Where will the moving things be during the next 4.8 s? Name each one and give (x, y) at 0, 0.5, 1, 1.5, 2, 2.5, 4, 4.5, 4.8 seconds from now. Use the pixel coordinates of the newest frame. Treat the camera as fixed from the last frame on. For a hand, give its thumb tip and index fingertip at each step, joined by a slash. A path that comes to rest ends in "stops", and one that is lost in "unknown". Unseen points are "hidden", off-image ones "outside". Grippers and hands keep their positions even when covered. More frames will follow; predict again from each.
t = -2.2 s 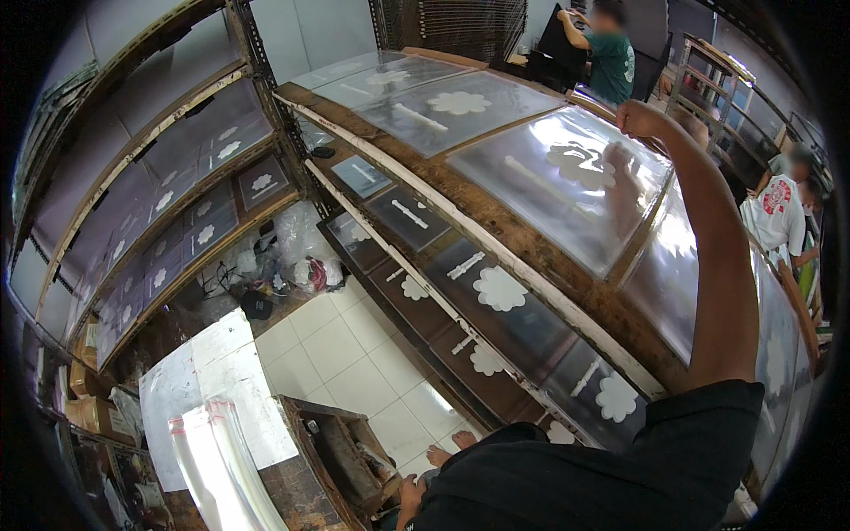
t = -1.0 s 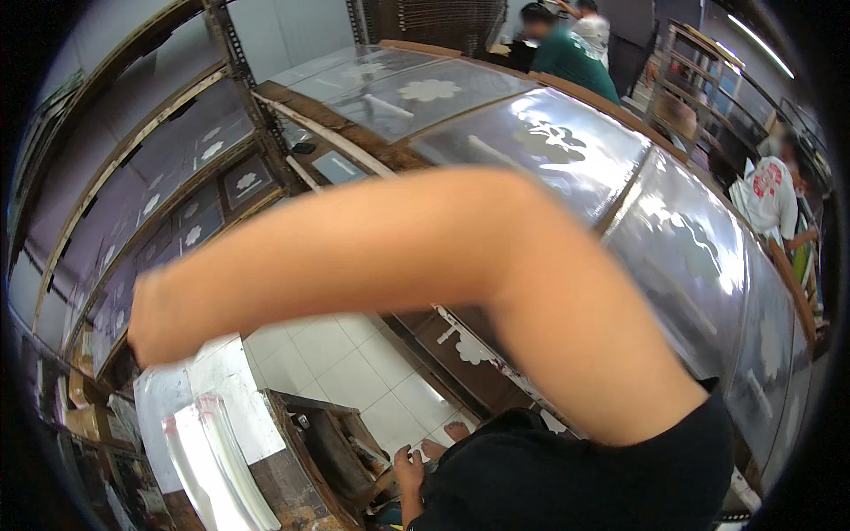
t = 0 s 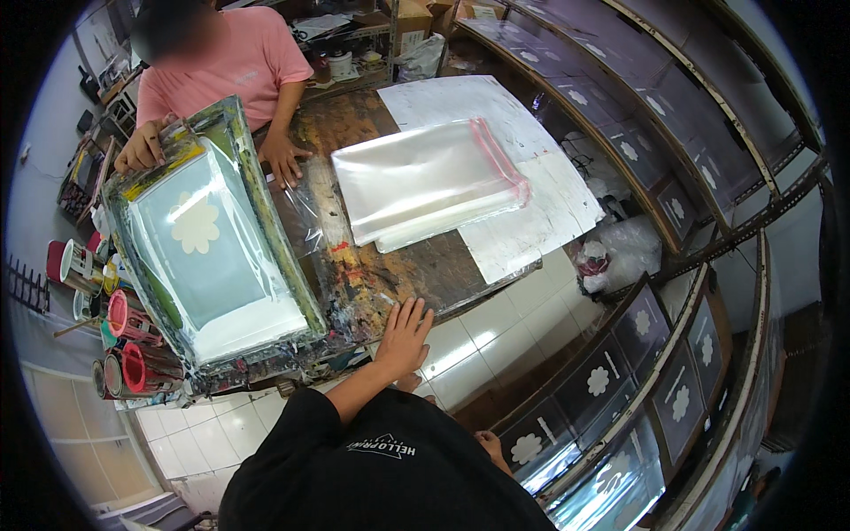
clear plastic bag with white flower print: (300, 215) (300, 215) (368, 223) (447, 297) (554, 350) hidden outside outside hidden
left hand: (427, 347)/(430, 312) (431, 334)/(429, 302) (421, 243)/(430, 212) (493, 343)/(510, 323) (534, 440)/(575, 397) (486, 425)/(502, 399) (384, 405)/(385, 397) (381, 401)/(380, 393) (391, 408)/(392, 399)
right hand: (475, 432)/(475, 434) (493, 408)/(494, 407) (484, 420)/(485, 420) (569, 338)/(558, 318) (619, 328)/(609, 325) unknown

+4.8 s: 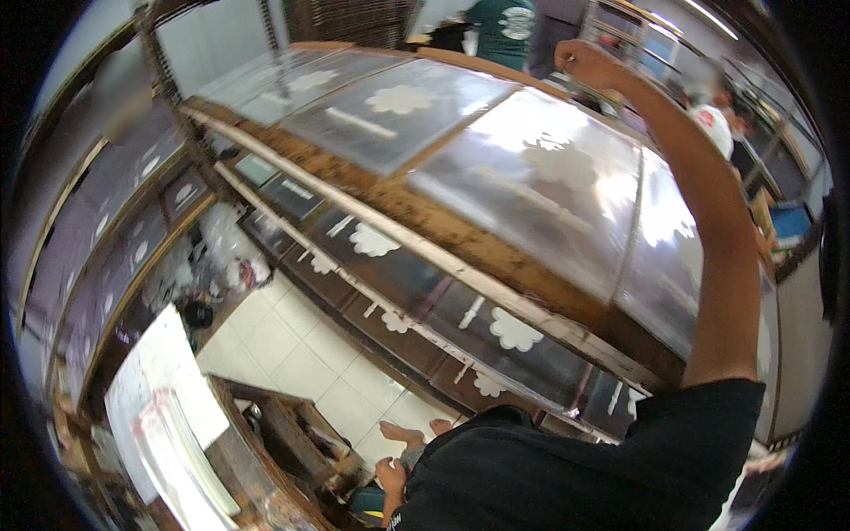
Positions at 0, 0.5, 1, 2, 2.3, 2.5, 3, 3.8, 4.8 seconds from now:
clear plastic bag with white flower print: hidden hidden hidden hidden outside outside (230, 503) (380, 417) (668, 281)
left hand: (397, 460)/(390, 459) (378, 430)/(366, 425) (285, 464)/(262, 466) (293, 470)/(263, 476) (276, 473)/(251, 482) (236, 486)/(204, 491) (238, 449)/(217, 443) (416, 478)/(381, 449) (435, 477)/(423, 473)
right hand: (564, 63)/(562, 63) (172, 261)/(154, 262) (183, 389)/(175, 392) (365, 370)/(363, 369) (374, 369)/(372, 370) (384, 366)/(382, 367) (314, 378)/(316, 378) (429, 407)/(413, 396) (702, 206)/(696, 196)

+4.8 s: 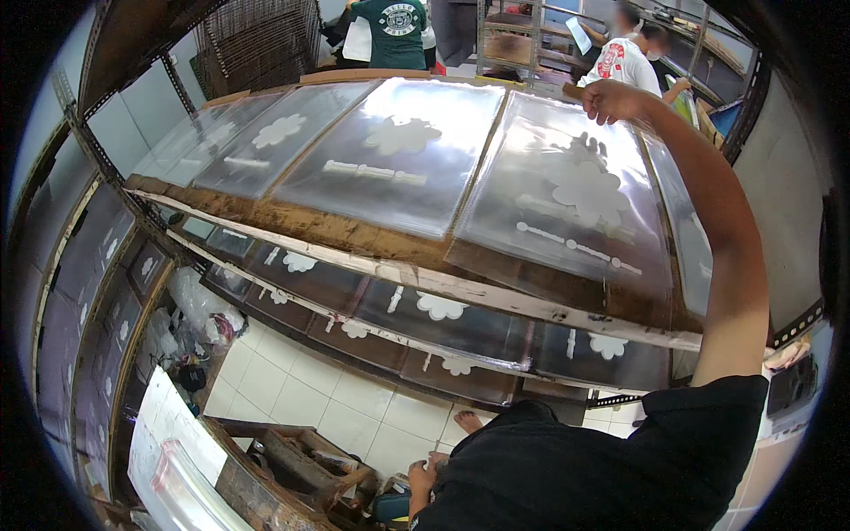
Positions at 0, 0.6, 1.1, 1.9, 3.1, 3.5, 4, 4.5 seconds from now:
clear plastic bag with white flower print: (582, 203) (575, 183) stops
left hand: (433, 461)/(423, 461) (434, 455)/(428, 460) (429, 457)/(423, 458) (374, 458)/(361, 453) (307, 486)/(283, 493) (305, 486)/(284, 492) (265, 507)/(242, 522) (231, 499)/(216, 497)
right hand: (599, 120)/(591, 113) (584, 96)/(575, 97) (579, 74)/(576, 75) (185, 449)/(172, 452) (342, 380)/(340, 380) (358, 385)/(356, 386) stops

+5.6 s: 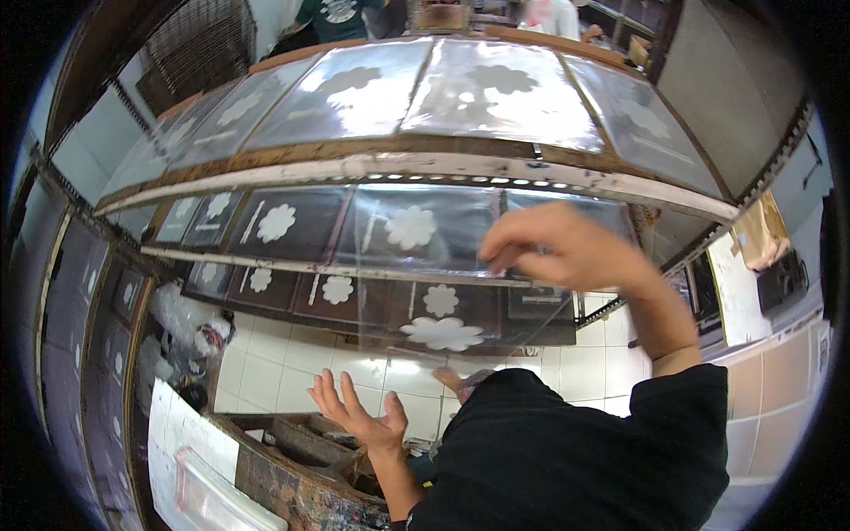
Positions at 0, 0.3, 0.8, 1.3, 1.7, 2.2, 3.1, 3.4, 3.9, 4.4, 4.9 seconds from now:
clear plastic bag with white flower print: (438, 312) (646, 205) (661, 159) (639, 146) (639, 146) (646, 124) (646, 124) (646, 124) (646, 124) hidden hidden
left hand: (389, 392)/(343, 372) (414, 354)/(391, 339) (464, 402)/(455, 402) (467, 401)/(459, 404) (466, 402)/(459, 406) (464, 404)/(456, 407) (380, 430)/(367, 432) (328, 448)/(313, 453) (308, 463)/(300, 472) (313, 446)/(302, 456) (311, 439)/(302, 449)
right hand: (523, 258)/(490, 254) (691, 71)/(674, 64) (639, 80)/(634, 76) (619, 69)/(615, 71) (617, 73)/(614, 72) (563, 9)/(556, 5) (314, 378)/(315, 379) (406, 357)/(410, 357) (308, 361)/(307, 361) (364, 361)/(366, 362) (362, 337)/(361, 338)

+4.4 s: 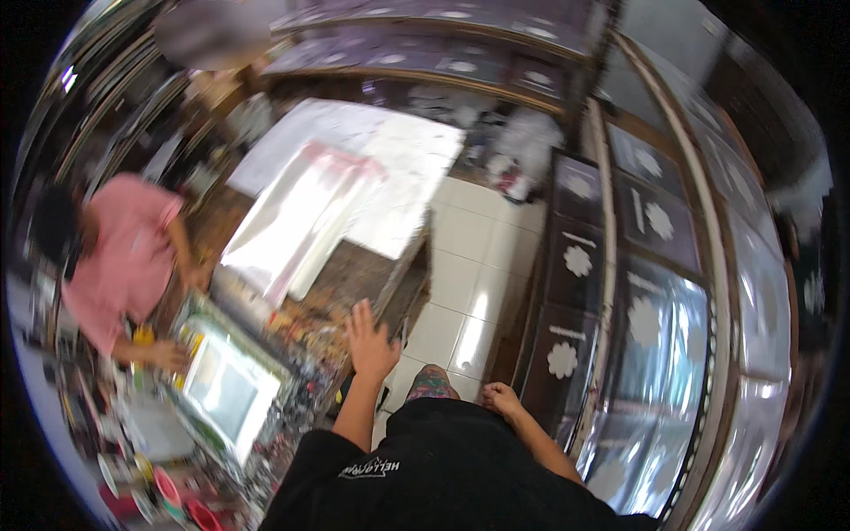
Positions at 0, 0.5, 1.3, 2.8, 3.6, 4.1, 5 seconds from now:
clear plastic bag with white flower print: hidden hidden hidden (287, 261) (425, 353) (522, 468) outside
left hand: (396, 341)/(383, 325) (404, 342)/(392, 327) (406, 345)/(390, 328) (340, 231)/(333, 212) (481, 437)/(502, 416) (421, 512)/(434, 501) (365, 518)/(364, 512)
right hand: (484, 389)/(483, 389) (509, 386)/(508, 383) (509, 381)/(508, 380) (509, 389)/(508, 386) (513, 388)/(509, 374) (562, 525)/(575, 509) outside

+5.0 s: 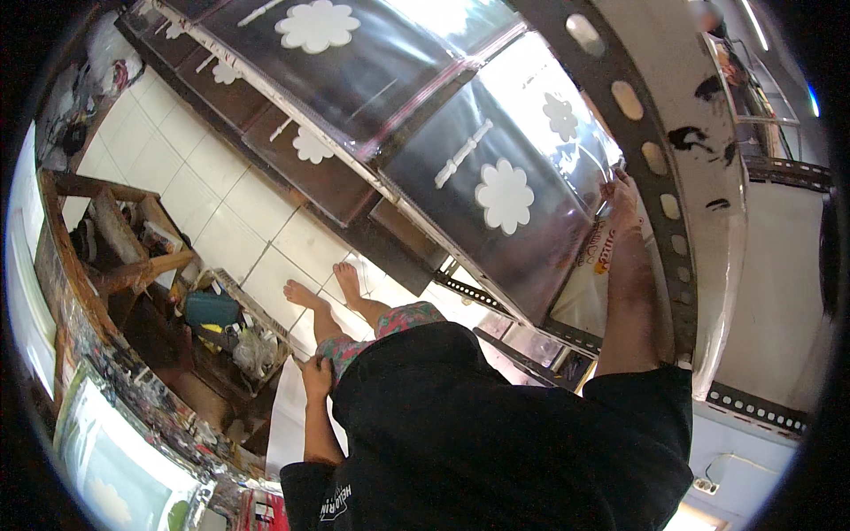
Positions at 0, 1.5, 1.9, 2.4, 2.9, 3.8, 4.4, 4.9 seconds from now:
clear plastic bag with white flower print: hidden hidden hidden hidden hidden (45, 345) (53, 169) (183, 92)
left hand: (325, 360)/(321, 358) (285, 322)/(279, 316) (201, 264)/(195, 255) (106, 251)/(101, 247) (121, 239)/(119, 235) (42, 292)/(35, 290) (72, 179)/(65, 164) (165, 183)/(159, 148)
right hand: (612, 180)/(615, 168) (602, 127)/(609, 122) (381, 6)/(372, 0) (168, 168)/(165, 168) (209, 178)/(206, 180) (223, 190)/(224, 186) (96, 86)/(101, 82) (254, 59)/(255, 39)

